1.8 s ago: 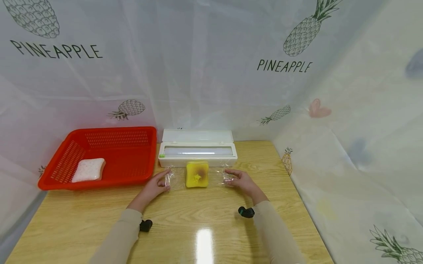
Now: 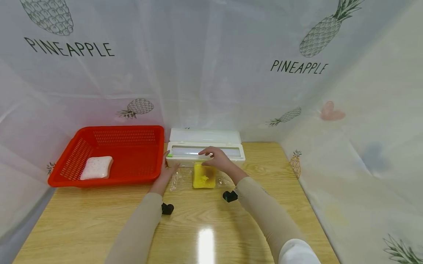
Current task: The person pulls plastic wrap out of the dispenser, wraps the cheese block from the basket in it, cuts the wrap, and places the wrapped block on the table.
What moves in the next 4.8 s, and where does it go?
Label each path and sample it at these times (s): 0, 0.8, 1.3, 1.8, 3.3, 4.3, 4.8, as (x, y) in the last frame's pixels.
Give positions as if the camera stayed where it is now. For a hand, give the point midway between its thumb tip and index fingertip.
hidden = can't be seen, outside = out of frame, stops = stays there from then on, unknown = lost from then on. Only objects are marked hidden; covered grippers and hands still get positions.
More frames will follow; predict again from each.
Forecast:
green sliding cutter: (170, 155) (170, 155) (169, 156) (170, 155) (194, 155) (225, 155) (227, 156)
right hand: (200, 160) (173, 156) (167, 157) (169, 157) (193, 157) (224, 158) (225, 158)

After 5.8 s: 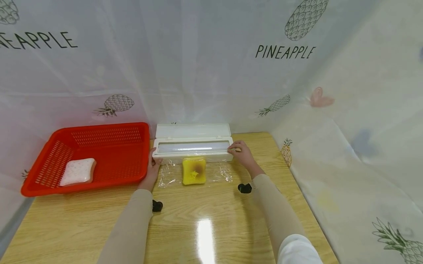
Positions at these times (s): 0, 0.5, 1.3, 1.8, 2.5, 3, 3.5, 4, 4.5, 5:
yellow cheese block: (194, 171) (194, 171) (194, 171) (194, 171) (194, 173) (195, 169) (190, 170) (186, 169) (191, 183) (192, 190)
clear plastic wrap sheet: (195, 172) (195, 172) (195, 172) (192, 172) (193, 176) (194, 172) (191, 177) (188, 178) (192, 190) (192, 196)
left hand: (157, 154) (157, 154) (156, 154) (156, 153) (156, 164) (173, 174) (177, 176) (173, 175) (180, 187) (182, 191)
right hand: (229, 151) (225, 148) (191, 161) (189, 164) (190, 170) (199, 160) (202, 162) (212, 183) (216, 213) (210, 228)

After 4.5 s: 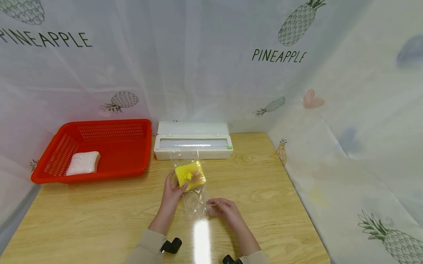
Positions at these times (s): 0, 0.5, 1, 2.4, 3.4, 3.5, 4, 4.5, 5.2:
left hand: (179, 179) (181, 184) (174, 197) (181, 233) (180, 201) (179, 195) (176, 179) (179, 177) (184, 183)
right hand: (213, 204) (207, 218) (206, 219) (205, 227) (204, 193) (202, 188) (200, 177) (197, 175) (194, 180)

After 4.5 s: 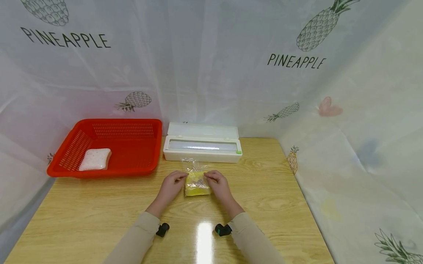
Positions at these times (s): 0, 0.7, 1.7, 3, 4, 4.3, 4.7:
yellow cheese block: (197, 183) (197, 185) (198, 184) (191, 190) (200, 195) (201, 192) (205, 185)
clear plastic wrap sheet: (196, 178) (196, 179) (197, 179) (198, 190) (205, 206) (203, 203) (205, 197)
left hand: (187, 179) (192, 185) (190, 185) (187, 181) (193, 185) (192, 187) (190, 191)
right hand: (205, 178) (202, 183) (202, 183) (209, 189) (204, 189) (206, 188) (211, 183)

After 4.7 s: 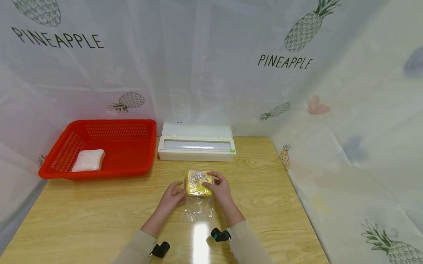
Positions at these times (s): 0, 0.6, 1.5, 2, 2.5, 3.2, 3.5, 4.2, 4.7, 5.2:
yellow cheese block: (200, 183) (199, 177) (198, 176) (198, 176) (198, 176) (198, 176) (198, 176) (199, 174) (200, 172) (200, 170)
clear plastic wrap sheet: (200, 195) (199, 189) (198, 188) (198, 187) (199, 188) (198, 185) (199, 179) (199, 172) (200, 170) (200, 169)
left hand: (184, 190) (184, 206) (188, 211) (188, 212) (189, 214) (189, 203) (189, 190) (193, 172) (195, 170) (197, 172)
right hand: (205, 181) (206, 174) (207, 186) (203, 205) (202, 208) (207, 202) (210, 188) (210, 171) (208, 170) (204, 173)

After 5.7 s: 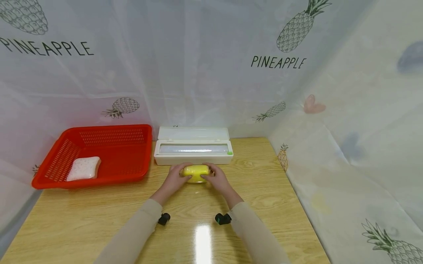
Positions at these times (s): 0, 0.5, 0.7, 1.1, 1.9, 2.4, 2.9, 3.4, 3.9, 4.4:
yellow cheese block: (196, 174) (197, 184) (195, 186) (197, 189) (211, 191) (238, 184) (259, 180) (265, 177) stops
clear plastic wrap sheet: (196, 174) (197, 183) (195, 186) (197, 189) (211, 191) (238, 184) (259, 180) (265, 177) stops
left hand: (192, 172) (190, 175) (191, 177) (194, 187) (209, 189) (234, 187) (246, 186) (243, 188) (233, 184) (206, 168)
right hand: (202, 171) (203, 173) (202, 175) (205, 177) (216, 190) (243, 185) (267, 179) (272, 177) (272, 176) (255, 163)

